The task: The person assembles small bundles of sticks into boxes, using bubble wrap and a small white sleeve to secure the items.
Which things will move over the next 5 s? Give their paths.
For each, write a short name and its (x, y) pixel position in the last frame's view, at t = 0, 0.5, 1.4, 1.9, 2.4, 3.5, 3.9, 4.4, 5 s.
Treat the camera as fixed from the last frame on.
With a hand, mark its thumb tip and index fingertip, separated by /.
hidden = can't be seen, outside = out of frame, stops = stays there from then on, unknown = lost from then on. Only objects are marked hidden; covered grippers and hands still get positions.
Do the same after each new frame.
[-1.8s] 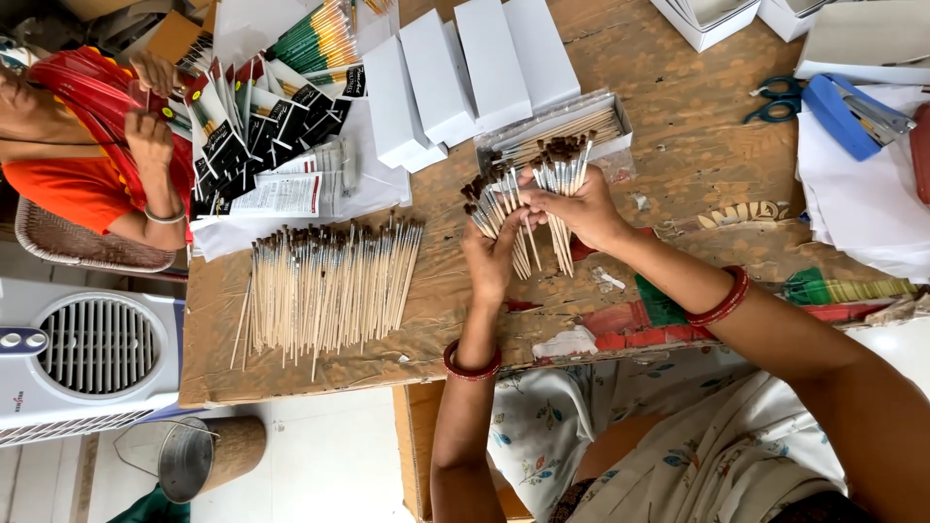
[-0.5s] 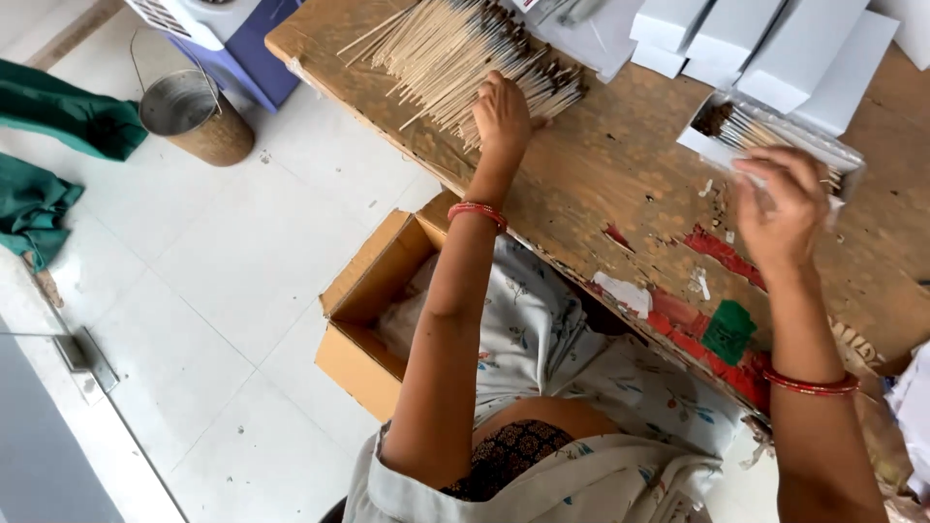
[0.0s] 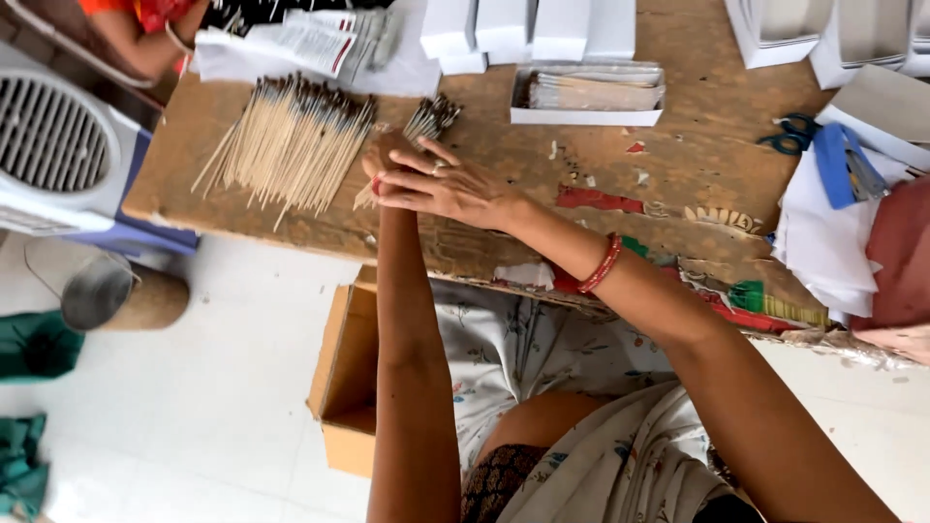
bundle of wooden paintbrushes: (417, 134) (510, 108) (568, 144) (565, 142) (565, 142) (552, 149) (557, 151) stops
small bundle of wooden paintbrushes: hidden hidden hidden hidden hidden (642, 126) (622, 139) (642, 129) (642, 135)
left hand: (427, 153)/(405, 143) (543, 137)/(544, 117) (587, 170)/(585, 143) (588, 166)/(585, 142) (593, 168)/(588, 138) (587, 170)/(585, 151) (594, 173)/(590, 139) (586, 168)/(587, 154) (591, 176)/(588, 156)
right hand: (433, 202)/(382, 212) (602, 115)/(597, 99) (607, 139)/(601, 122) (600, 136)/(600, 129) (599, 140)/(602, 129) (626, 126)/(618, 110) (596, 153)/(590, 139) (625, 130)/(619, 118) (618, 139)/(616, 124)

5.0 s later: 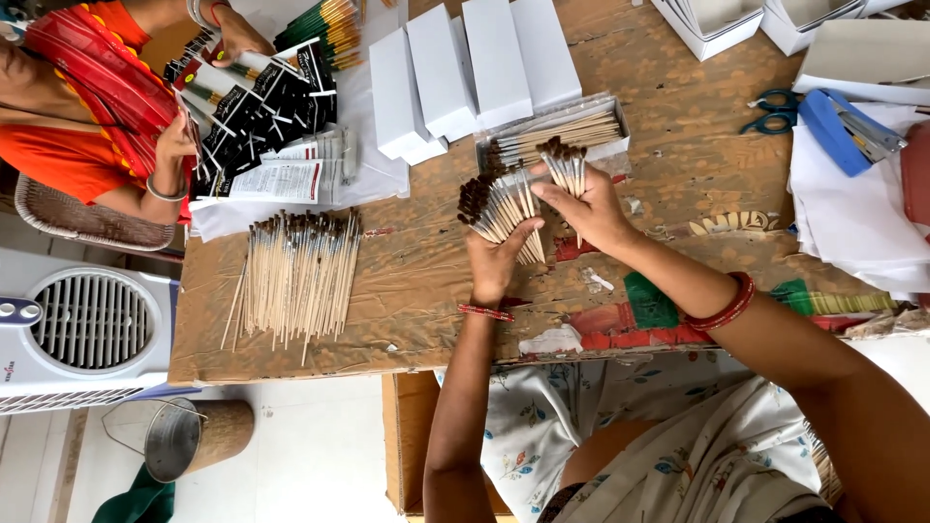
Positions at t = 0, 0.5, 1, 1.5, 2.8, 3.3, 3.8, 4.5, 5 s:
bundle of wooden paintbrushes: (500, 211) (501, 208) (498, 216) (485, 209) (479, 228) (479, 218) (486, 215) (486, 220) (498, 223)
small bundle of wooden paintbrushes: (565, 174) (573, 170) (563, 174) (562, 165) (553, 175) (554, 170) (543, 182) (565, 176) (552, 193)
left hand: (536, 221)/(527, 204) (533, 218)/(530, 203) (531, 219)/(526, 206) (519, 208)/(510, 199) (513, 226)/(503, 214) (508, 219)/(503, 202) (514, 220)/(510, 203) (525, 218)/(516, 202) (531, 229)/(524, 215)
right hand: (544, 185)/(539, 171) (547, 182)/(541, 172) (547, 182)/(540, 173) (545, 181)/(540, 181) (543, 197)/(535, 191) (523, 189)/(515, 188) (527, 195)/(522, 184) (539, 187)/(533, 174) (529, 213)/(523, 208)

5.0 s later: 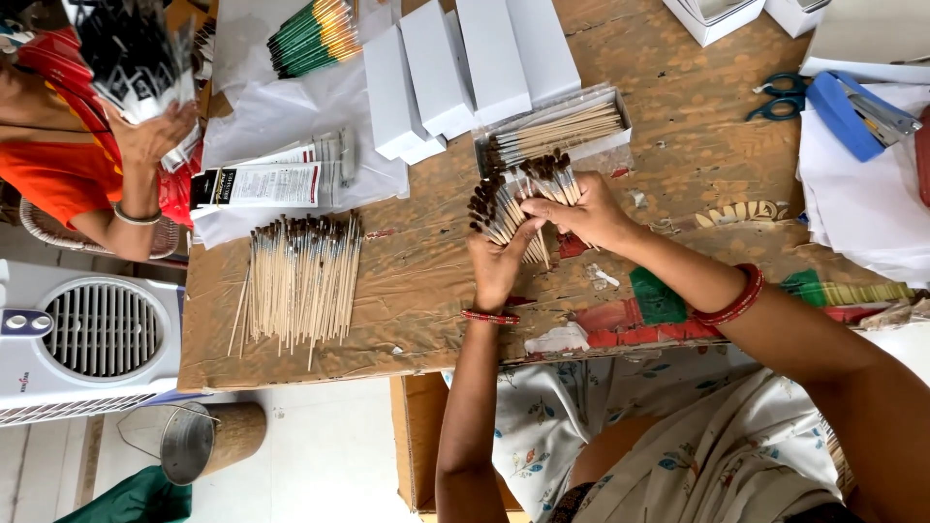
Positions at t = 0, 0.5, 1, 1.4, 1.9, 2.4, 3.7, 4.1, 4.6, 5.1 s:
small bundle of wooden paintbrushes: (557, 183) (568, 173) (568, 178) (577, 175) (577, 179) (574, 178) (579, 173) (566, 219) (542, 108) (556, 118)
left hand: (537, 220)/(529, 206) (529, 215)/(523, 202) (536, 217)/(526, 202) (529, 216)/(527, 203) (533, 217)/(527, 205) (526, 213)/(527, 202) (526, 208)/(524, 192) (513, 200)/(520, 187) (529, 212)/(541, 188) (532, 215)/(540, 196)
right hand: (534, 204)/(528, 199) (540, 194)/(534, 171) (540, 195)/(533, 170) (545, 192)/(539, 173) (546, 192)/(542, 171) (543, 191)/(538, 171) (539, 188)/(534, 168) (535, 245)/(532, 227) (542, 137)/(531, 110) (493, 207)/(473, 181)

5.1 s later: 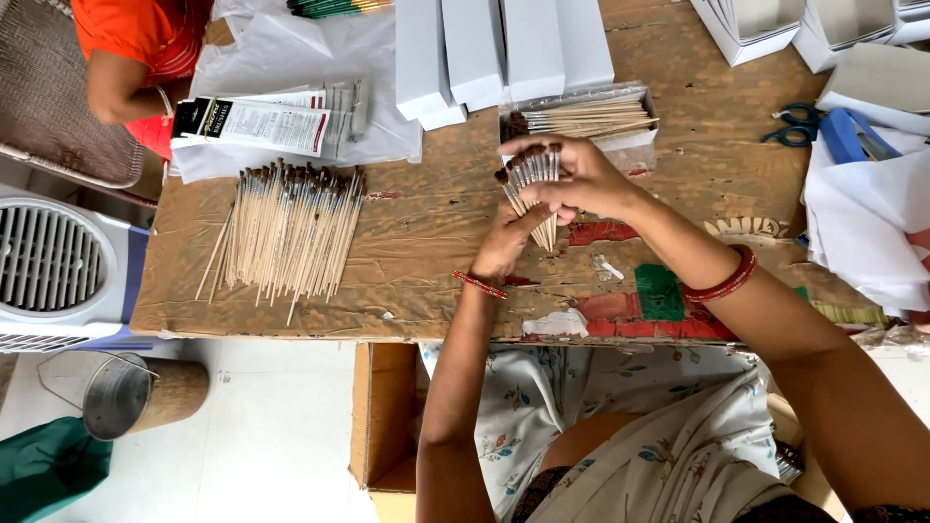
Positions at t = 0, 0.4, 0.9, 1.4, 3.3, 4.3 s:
bundle of wooden paintbrushes: (533, 189) (534, 193) (532, 187) (535, 187) hidden (539, 235)
left hand: (553, 202)/(563, 185) (551, 206)/(558, 192) (552, 205)/(560, 191) (549, 211)/(558, 197) (384, 203)/(356, 181) (589, 249)/(566, 189)
right hand: (529, 183)/(510, 153) (526, 183)/(514, 172) (532, 178)/(522, 165) (526, 194)/(524, 169) (866, 23)/(865, 28) (547, 283)/(541, 263)

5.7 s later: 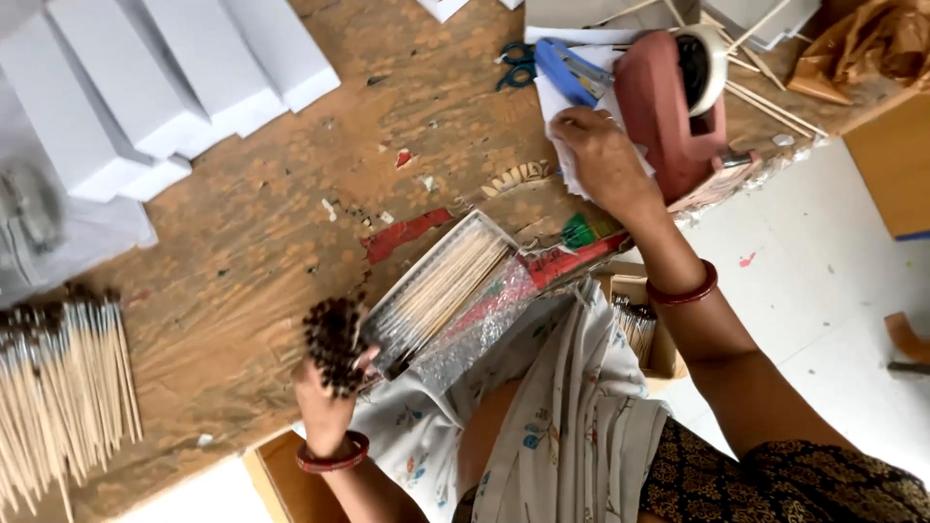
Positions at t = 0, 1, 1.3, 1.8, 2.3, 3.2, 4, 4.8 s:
bundle of wooden paintbrushes: (336, 349) (373, 232) (376, 332) (344, 263) (409, 286) (436, 288) (465, 283) (456, 285)
bubble wrap sheet: (477, 331) (477, 331) (477, 331) (477, 331) (467, 320) (439, 307) (444, 284) (444, 284)
small white paper sheet: (578, 145) (488, 253) (555, 170) (597, 121) hidden hidden hidden (584, 154)
left hand: (362, 349)/(342, 322) (355, 296)/(337, 267) (355, 362)/(338, 333) (341, 317)/(321, 301) (387, 339)/(372, 318) (433, 326)/(403, 294) (444, 321)/(421, 279) (438, 323)/(408, 283)
right hand: (557, 140)/(550, 133) (487, 301)/(481, 296) (544, 184)/(539, 190) (590, 182)/(582, 188) (440, 314)/(412, 297) (477, 217)/(463, 211) (575, 263)/(574, 287) (560, 140)/(569, 134)

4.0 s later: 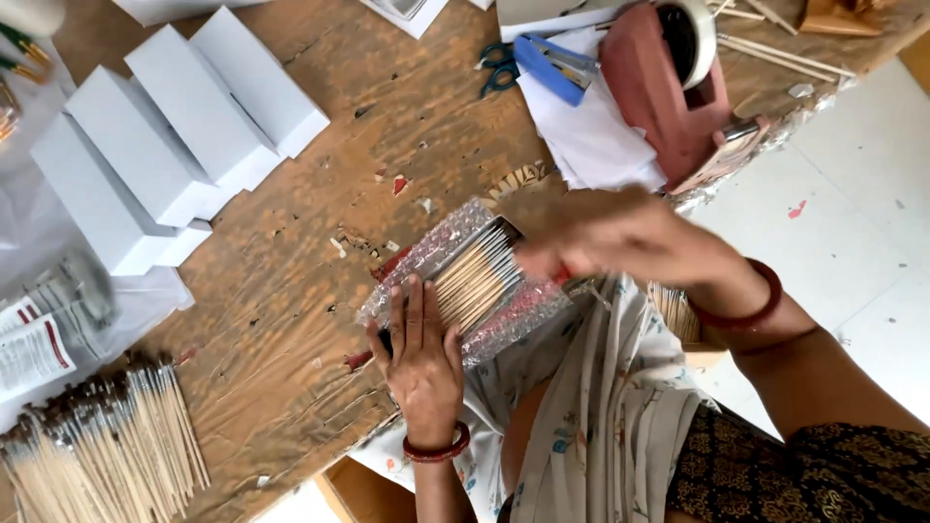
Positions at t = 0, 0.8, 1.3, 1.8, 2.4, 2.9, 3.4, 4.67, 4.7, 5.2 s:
bundle of wooden paintbrushes: (472, 279) (462, 282) (406, 316) hidden hidden hidden hidden hidden hidden hidden
open white cardboard box: (458, 288) (447, 296) (448, 280) (443, 279) (438, 280) (443, 278) (454, 280) (476, 280) (475, 285) (447, 292)
bubble wrap sheet: (472, 291) (472, 291) (472, 291) (472, 291) (441, 281) (443, 278) (463, 275) hidden hidden hidden
small white paper sheet: hidden (586, 121) (487, 240) (470, 250) (471, 259) (471, 259) (471, 259) hidden hidden hidden
left hand: (455, 320)/(425, 282) (450, 323)/(413, 288) (455, 393)/(418, 360) (433, 311)/(403, 280) (426, 308)/(417, 287) (467, 338)/(426, 310) (442, 312)/(422, 280) (449, 310)/(434, 276) (449, 311)/(433, 278) (409, 364)/(393, 340)
right hand: (565, 252)/(570, 276) (547, 117)/(555, 108) (457, 324)/(441, 296) (465, 281)/(444, 249) (480, 263)/(477, 245) (497, 262)/(484, 245) (433, 225)/(411, 216) (511, 240)/(465, 209) (512, 245)/(466, 214) (518, 276)/(456, 237)

